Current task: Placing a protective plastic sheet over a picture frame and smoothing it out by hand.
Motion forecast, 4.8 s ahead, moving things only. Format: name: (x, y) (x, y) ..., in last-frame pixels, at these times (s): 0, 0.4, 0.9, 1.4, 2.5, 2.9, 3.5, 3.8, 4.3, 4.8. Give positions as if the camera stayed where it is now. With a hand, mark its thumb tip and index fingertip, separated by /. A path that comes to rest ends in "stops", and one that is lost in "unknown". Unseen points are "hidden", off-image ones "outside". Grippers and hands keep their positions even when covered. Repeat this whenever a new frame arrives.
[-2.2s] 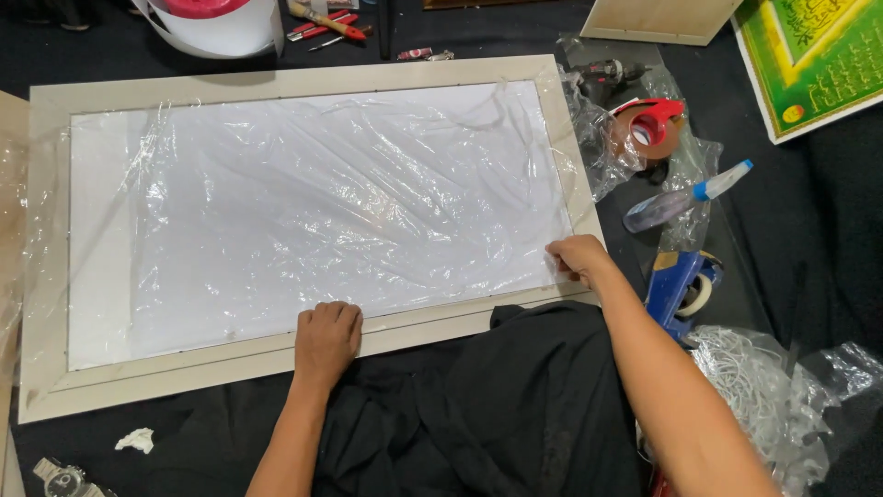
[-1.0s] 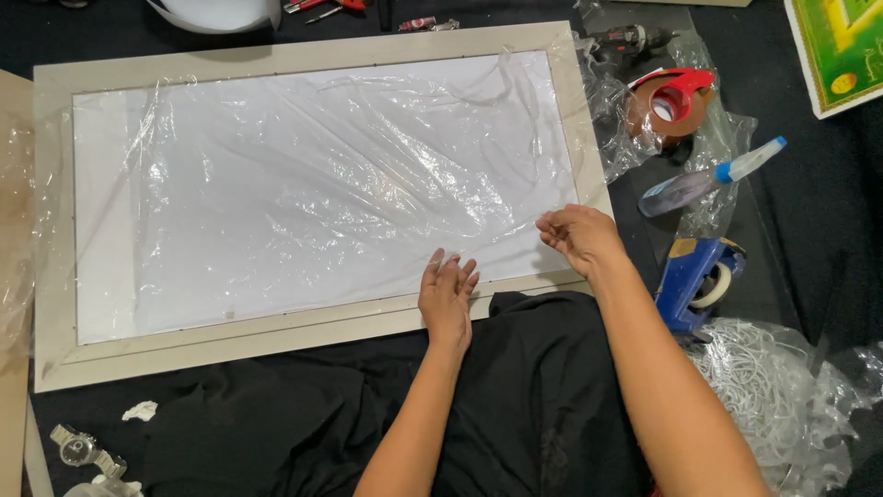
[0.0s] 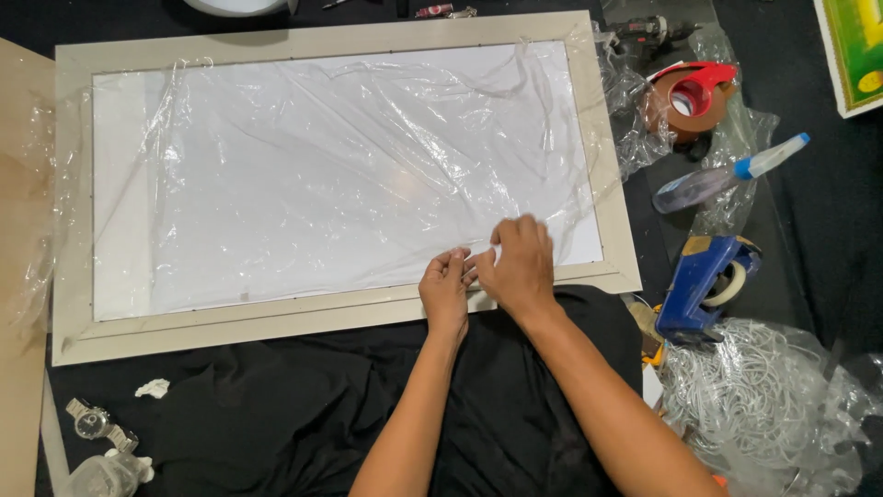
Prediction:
clear plastic sheet: (352, 177) (343, 180) (335, 175) (334, 164) (349, 174) (346, 169) (355, 165) (363, 166) (411, 127) (462, 90)
left hand: (458, 252)/(462, 251) (459, 252)/(465, 250) (462, 251)/(465, 257) (458, 267)/(453, 256) (461, 264)/(462, 273) (474, 272)/(471, 277) (498, 284)/(467, 302) (533, 173)/(507, 159) (569, 37)/(518, 43) outside
right hand: (494, 253)/(494, 242) (483, 249)/(478, 244) (479, 252)/(476, 261) (477, 260)/(484, 265) (558, 234)/(562, 234) (572, 256)/(581, 248) (581, 271)/(578, 266) (590, 271)/(596, 257) (605, 266)/(612, 253) (612, 263)/(619, 250)

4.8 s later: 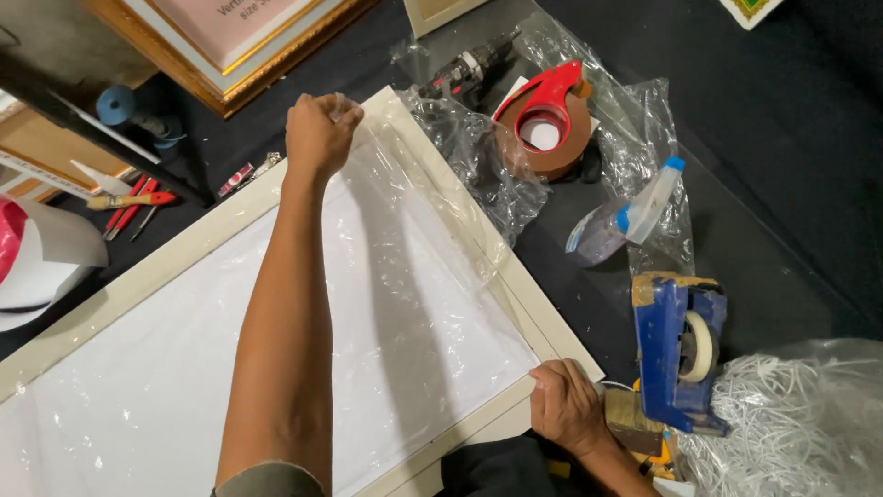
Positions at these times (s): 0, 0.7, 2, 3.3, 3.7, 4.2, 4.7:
clear plastic sheet: (262, 331) (272, 366) (265, 385) (235, 411) (238, 419) (248, 384) (224, 406)
left hand: (356, 112)/(352, 113) (511, 398)/(490, 362) (538, 403)/(532, 353) (489, 408)/(485, 397) (471, 334)/(443, 296) (522, 281)/(505, 245) outside/(354, 484)
right hand: (540, 381)/(536, 370) (548, 377)/(546, 370) (553, 359)/(560, 338) (545, 368)/(544, 365) (511, 376)/(517, 329) (531, 330)/(552, 298) (552, 259)/(596, 267)

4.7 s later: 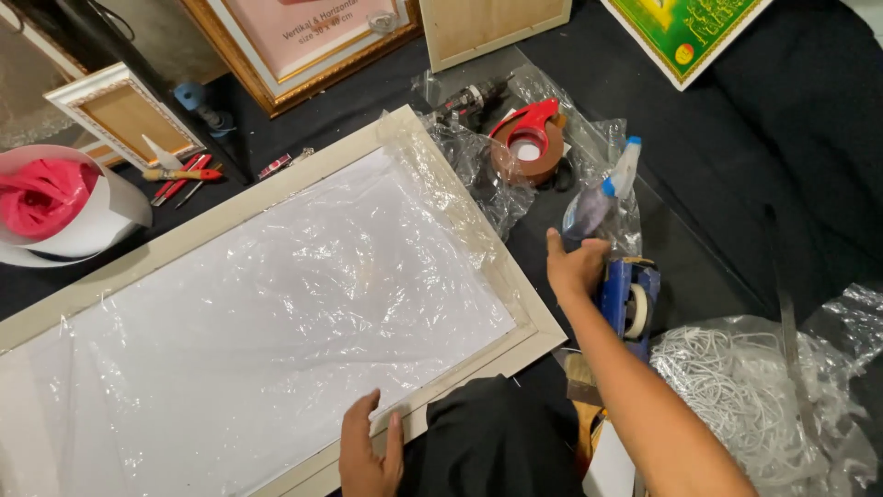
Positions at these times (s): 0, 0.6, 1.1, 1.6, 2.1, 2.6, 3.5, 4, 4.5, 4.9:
clear plastic sheet: (262, 338) (258, 337) (265, 343) (268, 341) (277, 327) (288, 293) (296, 301) (294, 300) (308, 277) (298, 288)
left hand: (401, 418)/(379, 392) (427, 442)/(387, 405) (430, 445)/(390, 407) (436, 441)/(391, 405) (392, 207)/(388, 192) (395, 121)/(397, 161) (429, 148)/(431, 135) (404, 151)/(397, 152) (409, 144)/(400, 148) (407, 134)/(401, 140)
right hand: (551, 235)/(587, 245) (524, 243)/(526, 251) (563, 238)/(562, 237) (533, 292)/(560, 273) (527, 317)/(546, 292) (530, 316)/(551, 289) (532, 320)/(555, 290) (545, 317)/(557, 283) (538, 305)/(560, 275) (532, 316)/(558, 282)

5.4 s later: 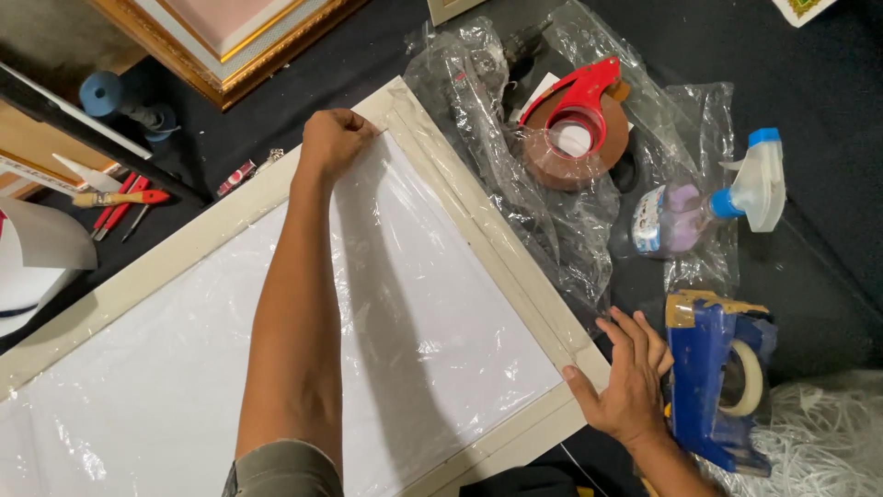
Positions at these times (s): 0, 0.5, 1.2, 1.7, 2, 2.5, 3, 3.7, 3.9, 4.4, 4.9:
clear plastic sheet: (262, 370) (272, 385) (278, 423) (276, 423) (276, 419) (278, 415) (274, 410) (257, 419) (262, 402) (281, 377) (290, 409)
left hand: (370, 135)/(369, 139) (559, 418)/(562, 389) (538, 414)/(537, 409) (537, 416)/(534, 419) (540, 413)/(534, 415) (566, 430)/(559, 388) (566, 419)/(570, 378) (454, 273)/(434, 250) (398, 185)/(378, 163) (370, 141)/(363, 141) (466, 443)/(447, 402)
right hand: (564, 369)/(600, 322) (587, 360)/(597, 321) (603, 391)/(604, 382) (586, 390)/(585, 391) (593, 389)/(594, 386) (593, 390)/(593, 385) (588, 386)/(605, 387) (568, 374)/(605, 355) (572, 373)/(608, 349) (578, 369)/(613, 343) (583, 365)/(621, 353)

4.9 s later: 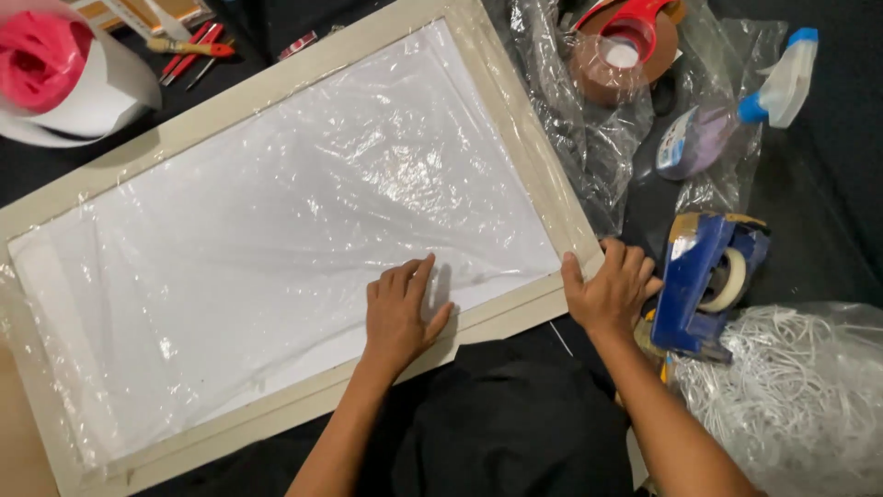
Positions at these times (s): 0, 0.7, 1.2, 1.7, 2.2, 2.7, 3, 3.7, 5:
clear plastic sheet: (297, 232) (279, 254) (282, 262) (271, 269) (264, 280) (223, 331) (223, 331) (205, 352) (235, 335)
left hand: (447, 301)/(436, 258) (473, 335)/(472, 313) (469, 341)/(467, 322) (472, 349)/(473, 328) (478, 346)/(478, 328) (272, 458)/(235, 433) (220, 468)/(193, 448) (247, 430)/(258, 434) (266, 442)/(287, 453)
right hand: (566, 253)/(603, 248) (579, 247)/(600, 245) (577, 247)/(598, 245) (579, 246)/(597, 245) (586, 252)/(610, 240) (698, 300)/(694, 304) (754, 300)/(750, 304) (625, 385)/(628, 379) (374, 367)/(370, 332)

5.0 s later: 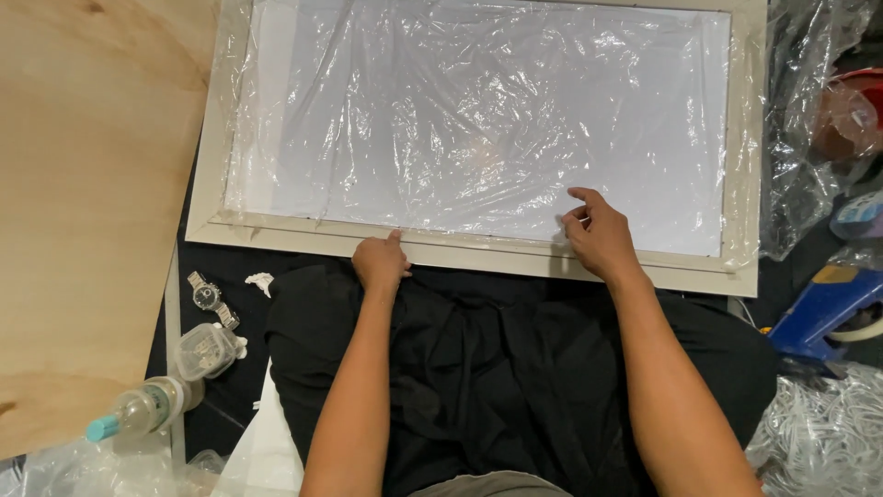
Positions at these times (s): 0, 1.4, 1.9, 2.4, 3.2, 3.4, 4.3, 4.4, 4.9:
clear plastic sheet: (486, 121) (405, 109) (380, 105) (363, 93) (329, 78) (325, 74) (322, 72) (318, 71) (374, 77)
left hand: (393, 237)/(402, 258) (289, 201)/(300, 217) (289, 205)/(294, 211) (283, 201)/(291, 217) (136, 176)/(134, 182) (185, 183)/(175, 190) (186, 194)/(186, 203) (183, 192)/(184, 202) (201, 192)/(193, 204)
right hand: (571, 220)/(573, 194) (358, 211)/(350, 174) (298, 191)/(277, 178) (297, 198)/(272, 181) (303, 211)/(276, 189) (300, 212)/(277, 189) (291, 210)/(266, 188) (290, 210)/(263, 188) (306, 215)/(280, 186)

